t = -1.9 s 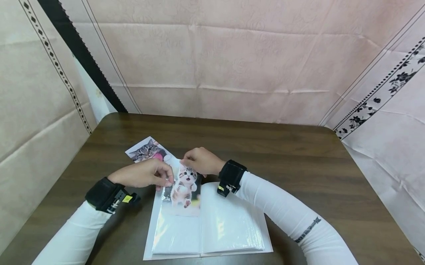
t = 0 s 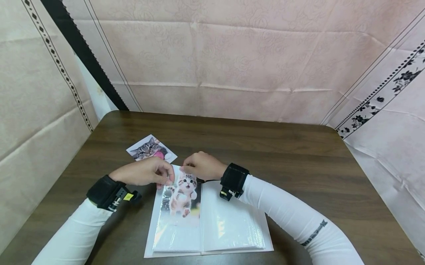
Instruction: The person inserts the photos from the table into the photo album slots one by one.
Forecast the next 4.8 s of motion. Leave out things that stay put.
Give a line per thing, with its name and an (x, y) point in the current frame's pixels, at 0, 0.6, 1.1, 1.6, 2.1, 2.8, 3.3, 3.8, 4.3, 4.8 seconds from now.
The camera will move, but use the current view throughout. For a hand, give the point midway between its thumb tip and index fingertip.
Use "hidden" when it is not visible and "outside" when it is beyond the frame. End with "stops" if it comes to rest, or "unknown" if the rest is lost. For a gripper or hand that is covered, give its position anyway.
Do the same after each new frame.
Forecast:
white kitten photo: (182, 195) (181, 198) (181, 201) (181, 205) (180, 209) (180, 212) stops
left hand: (170, 182) (170, 183) (170, 182) (172, 177) (172, 180) (171, 181) (171, 182) (170, 178) (162, 159) (150, 150)
right hand: (180, 172) (179, 174) (179, 177) (178, 182) (179, 185) (180, 187) (182, 187) (187, 187) (194, 192) (204, 199)

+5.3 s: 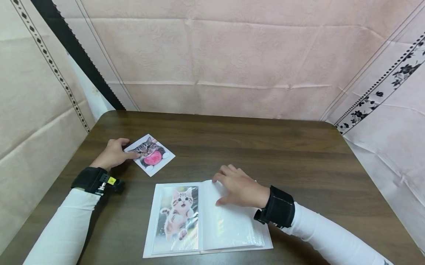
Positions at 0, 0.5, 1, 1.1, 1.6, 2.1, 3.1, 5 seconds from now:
photo of tabby cat with pink heart: (149, 155) (151, 154) (153, 156) (153, 155) (165, 148) (180, 148) (201, 151) (211, 152)
left hand: (133, 147) (131, 150) (133, 147) (134, 144) (145, 135) (161, 133) (183, 137) (193, 145)
right hand: (213, 194) (224, 192) (226, 191) (226, 191) (224, 191) (223, 189) (224, 180) (227, 177)

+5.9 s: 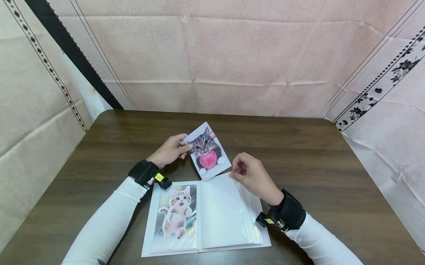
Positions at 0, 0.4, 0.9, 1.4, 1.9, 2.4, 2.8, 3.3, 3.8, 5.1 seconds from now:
photo of tabby cat with pink heart: (207, 152) (209, 151) (208, 153) (207, 153) (208, 155) (211, 157) (212, 158) (213, 162) (213, 163) (215, 173)
left hand: (191, 144) (193, 144) (194, 144) (193, 144) (195, 145) (197, 141) (199, 139) (201, 143) (200, 144) (203, 151)
right hand: (231, 173) (231, 173) (230, 172) (230, 172) (230, 171) (230, 167) (229, 166) stops

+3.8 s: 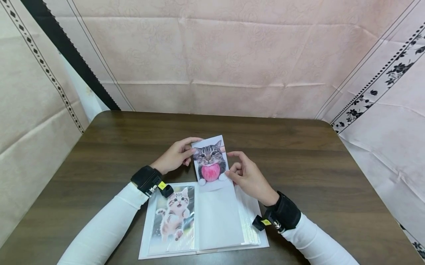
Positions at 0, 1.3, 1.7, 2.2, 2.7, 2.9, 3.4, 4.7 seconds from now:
photo of tabby cat with pink heart: (211, 164) (213, 174) (213, 176) (213, 178) (214, 182) (214, 183) (214, 185) (214, 195)
left hand: (198, 145) (200, 153) (201, 155) (203, 156) (205, 159) (205, 160) (206, 162) (206, 169)

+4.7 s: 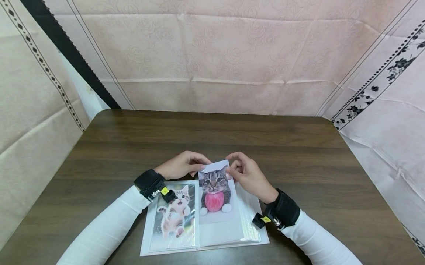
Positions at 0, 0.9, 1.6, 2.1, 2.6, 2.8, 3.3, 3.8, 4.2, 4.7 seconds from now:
photo of tabby cat with pink heart: (215, 192) (215, 194) (216, 200) (217, 203) (219, 206) (219, 207) (219, 207) (220, 208) stops
left hand: (207, 167) (205, 168) (207, 173) (207, 175) (208, 177) (208, 177) (208, 178) (206, 176) (194, 173) (179, 177)
right hand: (225, 164) (225, 166) (225, 169) (225, 170) (224, 170) (224, 170) (224, 170) (226, 170) (227, 172) (228, 175)

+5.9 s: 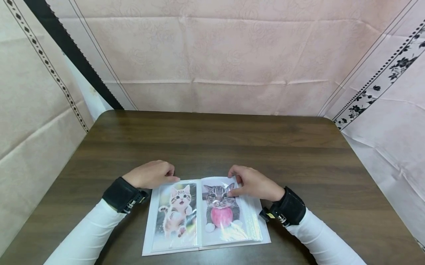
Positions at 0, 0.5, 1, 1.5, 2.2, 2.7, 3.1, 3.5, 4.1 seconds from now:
white kitten photo: (176, 213) (176, 212) (176, 210) (177, 205) (187, 202) hidden hidden hidden hidden
white photo album: (200, 213) (200, 212) (200, 213) (198, 208) (200, 209) (206, 209) (212, 208) (218, 208) (221, 208)
left hand: (174, 181) (174, 179) (173, 177) (175, 166) (186, 165) (197, 168) (205, 169) (215, 171) (225, 174)
right hand: (227, 187) (227, 185) (232, 181) (231, 179) (230, 179) (230, 181) (229, 178) (231, 167) (227, 175)

